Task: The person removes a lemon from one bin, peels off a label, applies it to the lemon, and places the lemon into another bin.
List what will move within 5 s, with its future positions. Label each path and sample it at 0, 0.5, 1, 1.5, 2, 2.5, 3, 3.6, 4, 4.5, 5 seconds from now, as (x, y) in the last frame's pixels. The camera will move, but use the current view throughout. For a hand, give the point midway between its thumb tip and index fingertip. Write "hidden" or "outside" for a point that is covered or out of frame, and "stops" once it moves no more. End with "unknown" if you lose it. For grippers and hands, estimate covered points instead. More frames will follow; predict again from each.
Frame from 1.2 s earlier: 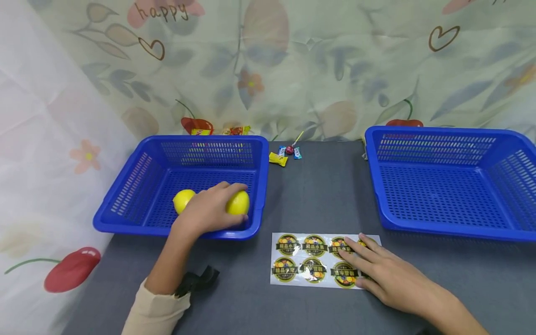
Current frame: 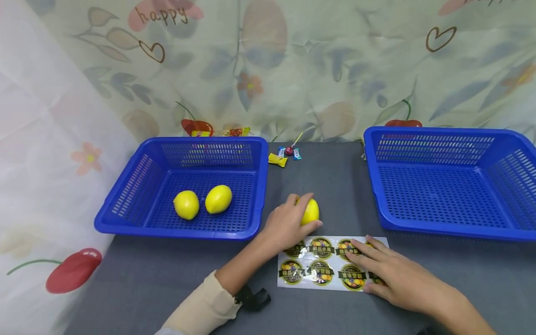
round black and gold sticker: (295, 249) (295, 249) (295, 249) (296, 246) (296, 247) (300, 251) (306, 219) (302, 203) stops
left hand: (316, 205) (313, 205) (308, 209) (298, 243) (298, 244) (301, 247) (308, 208) (301, 189) stops
right hand: (350, 267) (352, 267) (352, 267) (352, 267) (352, 268) (351, 268) (346, 260) (320, 204) (311, 194) (306, 195) (305, 196)

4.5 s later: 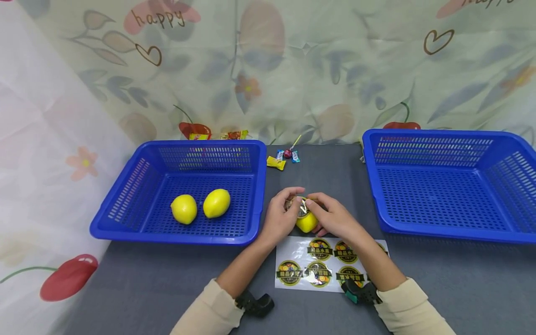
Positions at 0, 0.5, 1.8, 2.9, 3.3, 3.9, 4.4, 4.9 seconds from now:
yellow lemon: (306, 217) (306, 217) (307, 216) (312, 216) (310, 215) (316, 214) (323, 211) (334, 188)
round black and gold sticker: (300, 207) (300, 207) (304, 207) (312, 207) (311, 209) hidden hidden hidden
left hand: (301, 193) (301, 193) (299, 193) (305, 201) (300, 199) (297, 197) (301, 201) (305, 206)
right hand: (304, 198) (303, 199) (307, 200) (315, 201) (319, 200) (309, 214) (319, 212) (330, 191)

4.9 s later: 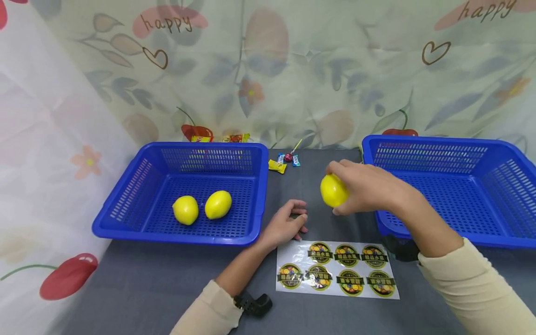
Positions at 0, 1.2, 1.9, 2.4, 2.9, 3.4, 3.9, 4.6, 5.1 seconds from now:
yellow lemon: (334, 190) (378, 172) (383, 176) stops
yellow lemon: (218, 205) (218, 205) (218, 205) (218, 205) (218, 205) (222, 203) (224, 210) (227, 210) (234, 196)
left hand: (305, 209) (308, 213) (309, 214) (319, 219) (284, 205) (234, 203) (234, 207) (237, 208) (244, 193)
right hand: (330, 193) (370, 174) (385, 164) (347, 225) (356, 268) (355, 270) (357, 265) stops

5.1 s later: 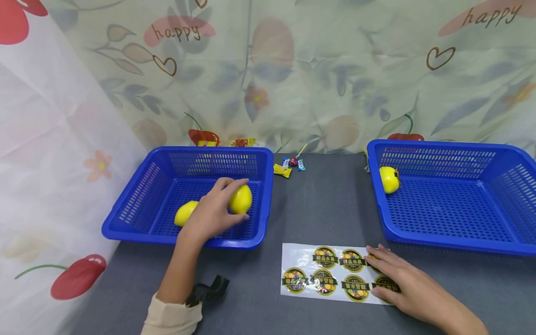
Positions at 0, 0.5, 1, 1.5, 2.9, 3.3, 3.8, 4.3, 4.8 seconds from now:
yellow lemon: (240, 199) (250, 182) (292, 184) (324, 211) stops
round black and gold sticker: (325, 258) (325, 258) (325, 258) (325, 258) (325, 258) (325, 258) (325, 258) (325, 259) (327, 243)
left hand: (249, 197) (259, 182) (298, 183) (327, 207) (313, 210) (321, 252) (325, 256) (325, 256) (324, 236)

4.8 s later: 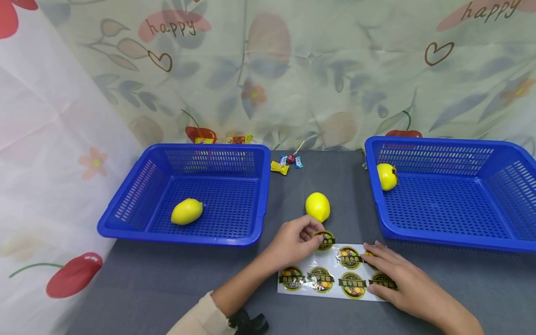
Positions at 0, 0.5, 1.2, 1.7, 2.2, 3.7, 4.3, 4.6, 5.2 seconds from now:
round black and gold sticker: (324, 241) (315, 214) (312, 200) (312, 200) (311, 200) (312, 200) (312, 202) (314, 201) (317, 198)
left hand: (321, 234) (313, 201) (311, 187) (310, 187) (310, 189) (304, 195) (305, 199) (305, 199) (311, 206)
right hand: (359, 268) (347, 247) (328, 196) (321, 190) (316, 191) (318, 192) stops

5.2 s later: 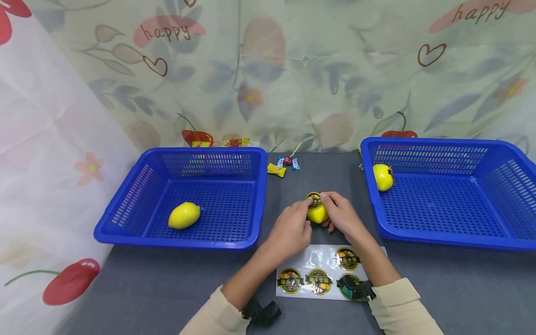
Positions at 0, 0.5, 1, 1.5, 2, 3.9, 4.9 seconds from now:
yellow lemon: (317, 208) (318, 208) (316, 208) (315, 208) (312, 210) (408, 177) (406, 179)
round black and gold sticker: (314, 200) (315, 200) (313, 200) (312, 200) hidden (406, 170) (404, 171)
left hand: (309, 208) (307, 204) (305, 207) (302, 206) (297, 205) (302, 213) (313, 222)
right hand: (319, 194) (320, 194) (319, 195) (317, 188) (304, 207) (400, 177) (403, 163)

